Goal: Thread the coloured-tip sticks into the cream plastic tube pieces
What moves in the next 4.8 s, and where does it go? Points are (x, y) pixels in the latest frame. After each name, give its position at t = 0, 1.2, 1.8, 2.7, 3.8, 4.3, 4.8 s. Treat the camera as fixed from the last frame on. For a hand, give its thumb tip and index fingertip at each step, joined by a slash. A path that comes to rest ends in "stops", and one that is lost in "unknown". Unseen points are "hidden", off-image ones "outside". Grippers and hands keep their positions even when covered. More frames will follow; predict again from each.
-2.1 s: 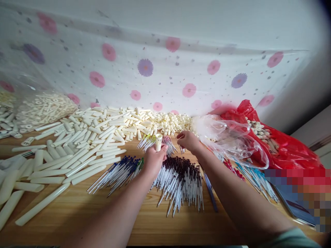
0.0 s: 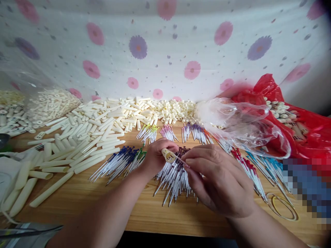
cream slotted plastic tube: (168, 154) (172, 141) (170, 139) (159, 133) (161, 137) (154, 138) (166, 148)
purple-tipped stick: hidden hidden hidden hidden (175, 140) (172, 154) (190, 143)
left hand: (178, 149)/(180, 152) (170, 143)/(168, 137) (168, 141)/(166, 137) (167, 139)/(162, 142) (173, 141)/(172, 142) (171, 143)/(172, 147) (179, 148)/(178, 148)
right hand: (188, 169)/(180, 170) (182, 141)/(182, 144) (184, 140)/(182, 141) (184, 132)/(186, 129) (179, 144)/(178, 140) (180, 147)/(179, 146) (195, 143)/(196, 146)

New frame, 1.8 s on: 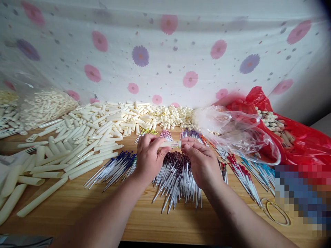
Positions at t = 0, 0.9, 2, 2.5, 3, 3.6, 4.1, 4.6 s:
cream slotted plastic tube: (171, 144) (159, 138) (161, 142) (155, 143) (167, 153) (169, 157) (173, 151) (174, 149)
purple-tipped stick: hidden hidden (174, 145) (172, 159) (190, 149) (192, 165) (184, 152) hidden
left hand: (169, 146)/(166, 142) (167, 144)/(163, 147) (173, 147)/(172, 147) (172, 148)/(173, 152) (179, 153)/(178, 153) (179, 153)/(178, 158) (177, 157)/(177, 147) (175, 155)/(171, 146)
right hand: (185, 146)/(183, 146) (182, 137)/(184, 135) (179, 149)/(177, 146) (180, 152)/(180, 151) (195, 149)/(196, 151) (204, 176)/(202, 176) (189, 156)/(185, 152) (187, 152)/(186, 154)

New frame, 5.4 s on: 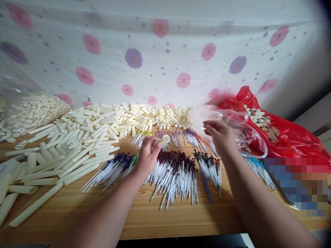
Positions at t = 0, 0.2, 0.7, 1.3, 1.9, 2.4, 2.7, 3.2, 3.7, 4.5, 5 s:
cream slotted plastic tube: (163, 140) (164, 140) (165, 141) (163, 143) (164, 143) (159, 144) (158, 145) (156, 145) (161, 150) (166, 157) (171, 152)
orange-tipped stick: hidden hidden hidden (200, 139) (200, 139) (191, 143) (169, 148) (173, 159) (177, 163) (186, 160) (181, 152)
left hand: (160, 143)/(161, 146) (161, 144)/(161, 147) (164, 145)/(163, 148) (167, 147)/(163, 149) (168, 146)/(163, 150) (170, 148)/(168, 152) (173, 149)/(172, 151) (175, 151)/(174, 155) (179, 160)/(179, 163) (175, 153)/(175, 156) (174, 157)/(174, 145)
right hand: (205, 127)/(201, 126) (208, 144)/(206, 144) (206, 145)/(205, 144) (207, 146)/(205, 144) (207, 145)/(205, 145) (198, 146)/(194, 144) (174, 155)/(172, 153) (179, 148)/(176, 145) (179, 149)/(177, 149) (195, 169)/(191, 169) (185, 155)/(181, 152)

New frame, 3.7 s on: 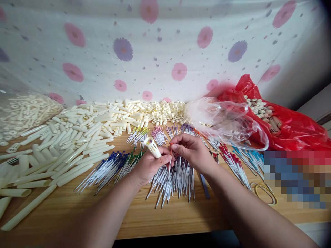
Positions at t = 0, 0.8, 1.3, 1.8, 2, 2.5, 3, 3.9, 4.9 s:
cream slotted plastic tube: (154, 148) (160, 155) (164, 149) (164, 145) (164, 145) (155, 134) (155, 132) (156, 145) (145, 144)
orange-tipped stick: (170, 161) (174, 161) (172, 150) hidden hidden hidden hidden hidden hidden
left hand: (172, 157)/(173, 161) (169, 150)/(169, 154) (166, 155)/(168, 142) (164, 150)/(163, 142) (163, 147)/(161, 141) (152, 139)/(155, 140) (152, 139)/(157, 140) (161, 148)/(162, 148) (164, 147)/(163, 149)
right hand: (172, 146)/(171, 146) (184, 169)/(177, 171) (177, 153)/(172, 150) (178, 146)/(174, 148) (176, 145)/(174, 148) (182, 144)/(178, 143) (236, 136)/(230, 133) (263, 168)/(263, 173) (168, 162)/(169, 158)

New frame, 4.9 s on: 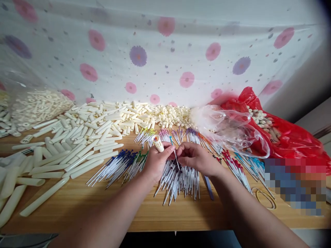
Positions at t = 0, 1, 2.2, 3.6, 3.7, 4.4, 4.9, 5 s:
cream slotted plastic tube: (158, 144) (164, 148) (178, 148) (176, 144) (174, 144) (157, 143) (165, 145) (166, 145)
light-blue-tipped stick: (175, 153) (220, 146) (185, 148) hidden hidden hidden hidden hidden
red-tipped stick: hidden hidden hidden (244, 167) (242, 166) (174, 148) (180, 158) (181, 159)
left hand: (176, 148)/(174, 150) (175, 147)/(173, 151) (177, 151)/(176, 145) (174, 148)/(171, 149) (175, 149)/(172, 149) (174, 145)/(172, 147) (182, 152)/(180, 156) (183, 153)/(182, 158)
right hand: (178, 161)/(179, 158) (229, 149)/(229, 147) (191, 151)/(191, 151) (246, 172)/(241, 169) (247, 171)/(242, 168) (175, 156)/(176, 148) (185, 148)/(179, 144) (186, 151)/(181, 149)

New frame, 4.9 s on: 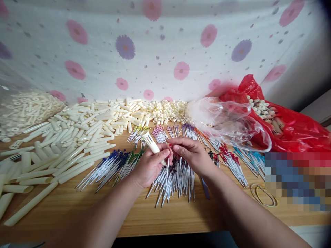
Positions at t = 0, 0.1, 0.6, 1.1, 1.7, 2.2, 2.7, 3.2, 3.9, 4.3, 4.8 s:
cream slotted plastic tube: (152, 145) (154, 145) (158, 151) (162, 153) (169, 149) (167, 147) (167, 141) (168, 144) (151, 143) (150, 144) (156, 147)
red-tipped stick: (169, 158) (169, 160) (195, 152) (177, 157) hidden hidden hidden hidden hidden hidden hidden
black-tipped stick: hidden hidden hidden hidden hidden hidden hidden hidden (167, 156) (168, 159) (193, 140)
left hand: (170, 152)/(169, 156) (172, 153)/(171, 158) (167, 148)/(165, 150) (170, 151)/(168, 152) (167, 154)/(169, 144) (167, 153)/(163, 142) (162, 146)/(164, 149) (165, 148)/(164, 152) (169, 149)/(167, 151) (168, 152)/(170, 158) (168, 148)/(164, 153)
right hand: (174, 148)/(168, 143) (174, 151)/(170, 150) (222, 154)/(224, 151) (185, 165)/(181, 163) (182, 153)/(180, 152) (181, 151)/(178, 152) (227, 161)/(223, 160) (219, 176)/(213, 170) (169, 163)/(173, 160) (173, 144)/(167, 139) (202, 145)/(202, 145)

